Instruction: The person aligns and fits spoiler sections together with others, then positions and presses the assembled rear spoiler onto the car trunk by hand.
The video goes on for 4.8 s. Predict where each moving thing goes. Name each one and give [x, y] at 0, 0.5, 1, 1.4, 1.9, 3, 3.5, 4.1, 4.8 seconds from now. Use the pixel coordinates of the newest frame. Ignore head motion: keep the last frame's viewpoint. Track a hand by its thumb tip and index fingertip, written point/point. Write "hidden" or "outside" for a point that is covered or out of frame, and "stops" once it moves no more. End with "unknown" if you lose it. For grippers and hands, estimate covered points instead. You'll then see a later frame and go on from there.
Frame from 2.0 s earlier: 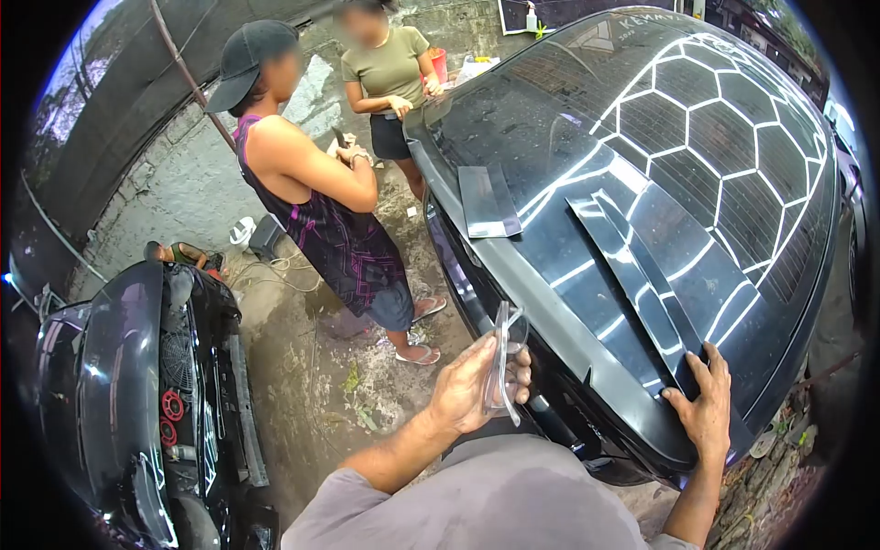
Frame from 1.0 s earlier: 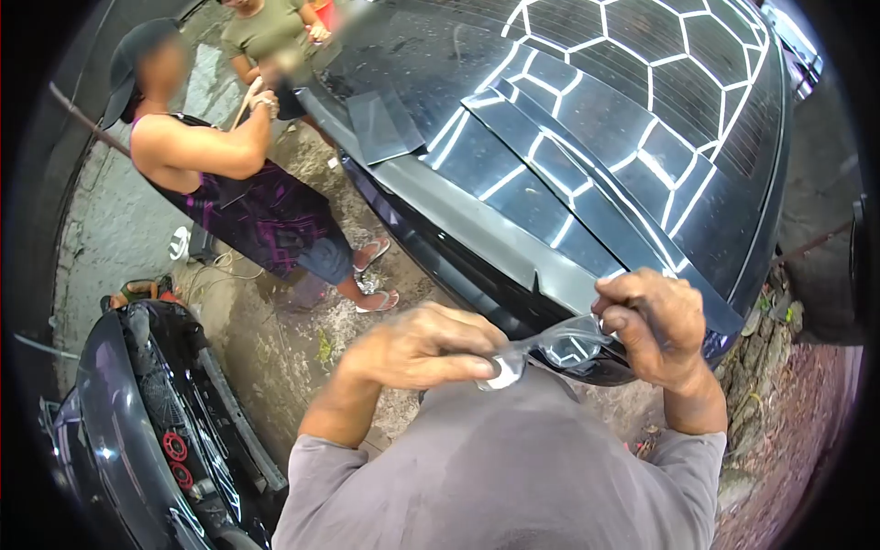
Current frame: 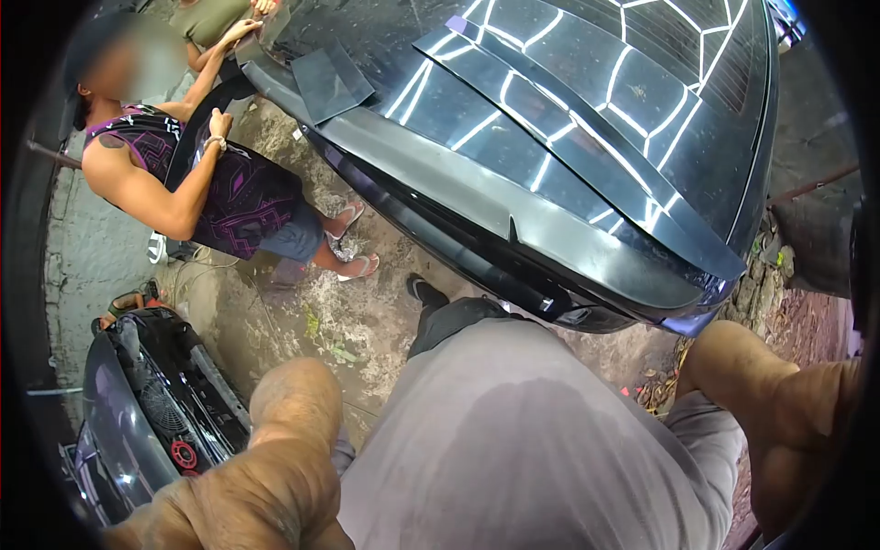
long curved black spoiler section: [571, 140] [571, 140] [546, 119] [545, 116] [555, 145] [545, 167] [520, 174] [515, 168] [515, 155]
short black spoiler centre section: [331, 82] [331, 82] [331, 79] [330, 88] [296, 51] [359, 90] [344, 97] [305, 109] [291, 103]

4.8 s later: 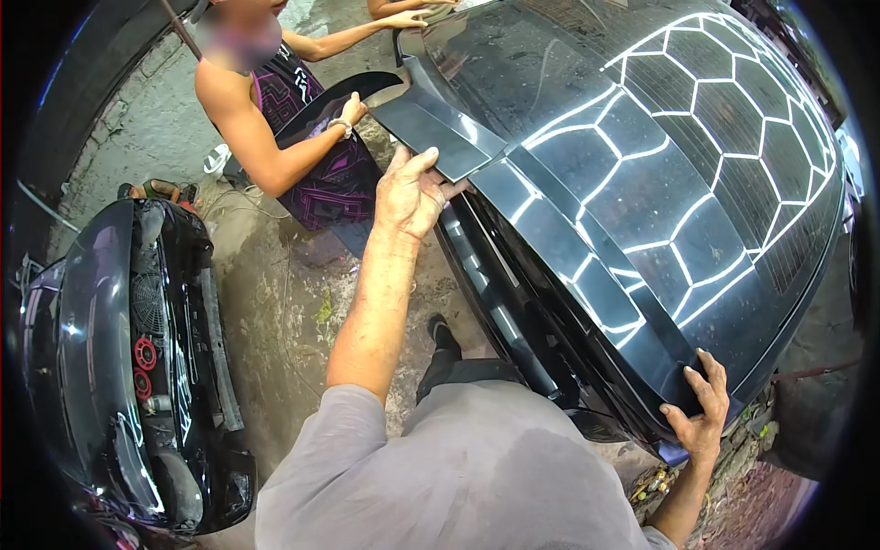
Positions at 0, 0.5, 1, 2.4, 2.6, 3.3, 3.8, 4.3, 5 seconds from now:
long curved black spoiler section: [605, 286] [600, 285] [602, 291] [602, 291] [605, 292] [605, 302] [568, 281] [542, 269] [539, 232]
short black spoiler centre section: [437, 132] [439, 133] [446, 128] [477, 147] [477, 147] [472, 139] [458, 138] [446, 143] [445, 137]
left hand: [435, 152]/[431, 126] [433, 154]/[432, 126] [440, 153]/[442, 126] [478, 165]/[474, 154] [478, 166]/[474, 155] [481, 169]/[474, 156] [469, 167]/[468, 156] [364, 161]/[387, 169] [357, 105]/[380, 101]
right hand: [659, 412]/[688, 369] [656, 413]/[686, 371] [655, 416]/[688, 376] [629, 395]/[662, 346] [611, 368]/[639, 315] [495, 213]/[513, 177] [469, 204]/[502, 179] [461, 205]/[491, 178] [467, 198]/[497, 161]

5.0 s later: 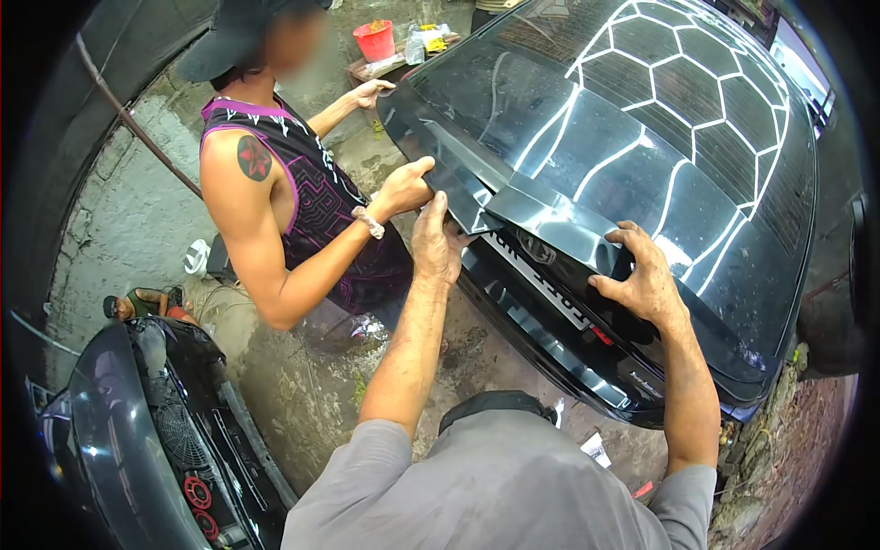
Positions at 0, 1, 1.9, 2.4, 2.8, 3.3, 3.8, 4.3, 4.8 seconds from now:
long curved black spoiler section: [674, 300] [677, 294] [667, 310] [678, 312] [684, 303] [693, 298] [677, 282] [664, 262] [669, 255]
short black spoiler centre section: [553, 220] [565, 219] [545, 239] [564, 229] [558, 218] [565, 199] [569, 207] [558, 185] [518, 105]
left hand: [438, 195]/[450, 183] [481, 189]/[489, 182] [457, 191]/[482, 195] [534, 215]/[540, 218] [535, 206]/[537, 211] [538, 184]/[543, 185] [538, 175]/[533, 163] [513, 126]/[525, 146] [494, 159]/[503, 170]
right hand: [599, 283]/[613, 238] [613, 273]/[624, 231] [590, 300]/[597, 255] [598, 286]/[610, 228] [649, 334]/[667, 267] [689, 331]/[701, 279] [676, 316]/[687, 263] [666, 304]/[675, 246] [671, 291]/[682, 239]

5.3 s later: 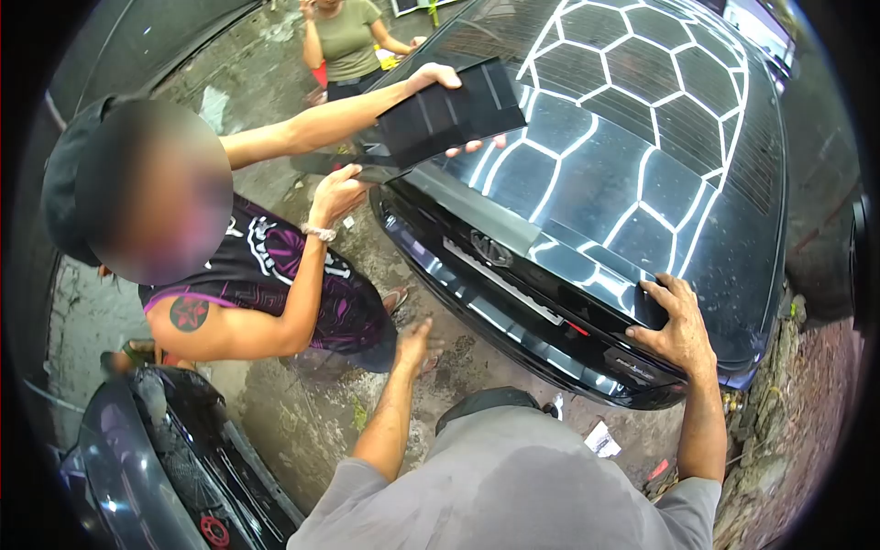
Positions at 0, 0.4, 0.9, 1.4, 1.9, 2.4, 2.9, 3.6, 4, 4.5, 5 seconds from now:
long curved black spoiler section: [639, 302] [632, 293] [630, 291] [629, 291] [626, 295] [625, 296] [655, 303] [664, 308] [656, 305] [642, 303] [630, 299]
left hand: [429, 318]/[433, 324] [435, 399]/[424, 393] [439, 382]/[429, 376] [433, 393]/[423, 385] [434, 389]/[424, 383] [433, 377]/[427, 374] [426, 352]/[424, 354] [487, 273]/[483, 270] [439, 369]/[433, 364] [441, 388]/[432, 384] [436, 392]/[427, 385]

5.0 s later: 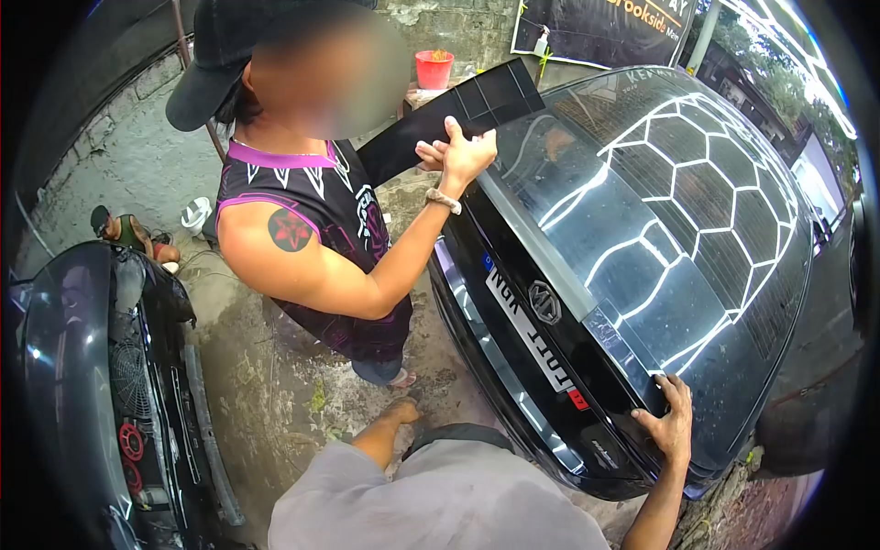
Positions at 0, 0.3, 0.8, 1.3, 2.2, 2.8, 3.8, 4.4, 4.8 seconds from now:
long curved black spoiler section: [649, 389] [648, 387] [651, 382] [671, 236] [653, 224] [649, 189] [673, 166] [673, 153] [673, 129]
right hand: [636, 418]/[661, 378] [637, 417]/[662, 377] [639, 414]/[664, 372] [680, 275]/[682, 219] [658, 207]/[631, 225] [659, 202]/[635, 189] [644, 170]/[617, 135] [660, 158]/[634, 123] [689, 140]/[671, 108]

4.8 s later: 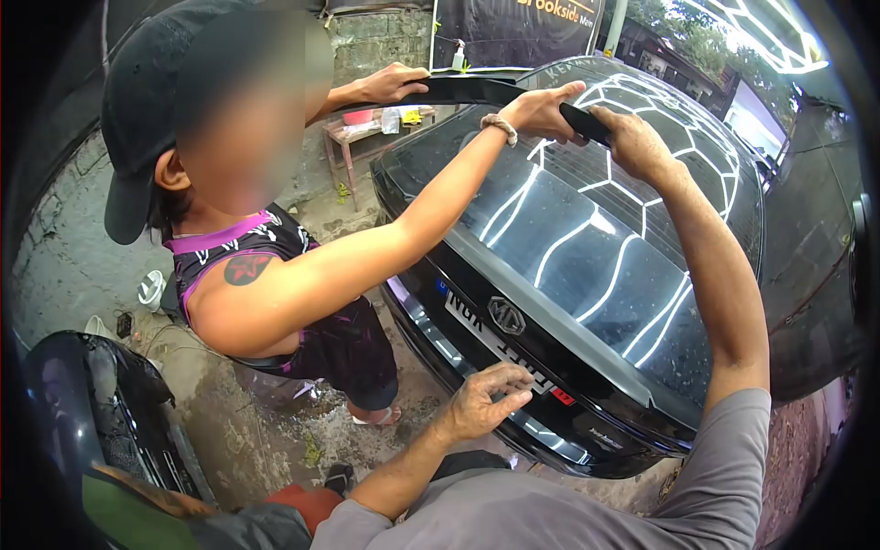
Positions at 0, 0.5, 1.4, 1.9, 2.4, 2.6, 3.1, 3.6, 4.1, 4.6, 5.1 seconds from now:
long curved black spoiler section: [598, 131] [626, 154] [644, 151] [653, 159] [657, 158] [658, 147] [643, 159] [636, 159] [649, 168] [660, 186] [689, 218]
short black spoiler centre section: [481, 92] [481, 92] [506, 120] [514, 123] [516, 120] [515, 118] [524, 126] [518, 121] [521, 114] [530, 135] [557, 148]
long curved black spoiler section: [385, 96] [385, 96] [386, 119] [394, 113] [395, 110] [391, 107] [405, 96] [421, 81] [435, 68] [451, 75] [483, 88]
left hand: [526, 396]/[530, 381] [534, 390]/[535, 374] [506, 131]/[493, 91] [499, 130]/[489, 86] [512, 119]/[500, 81] [508, 116]/[508, 85] [516, 120]/[521, 93] [484, 109]/[507, 84] [492, 103]/[499, 100] [497, 122]/[512, 120] [522, 149]/[536, 146]
right hand: [616, 138]/[593, 110] [629, 154]/[615, 128] [642, 141]/[614, 109] [649, 146]/[621, 114] [661, 145]/[630, 110] [663, 139]/[632, 103] [556, 113]/[559, 99] [543, 112]/[547, 104] [561, 124]/[567, 118] [572, 157]/[576, 145] [600, 193]/[604, 178]

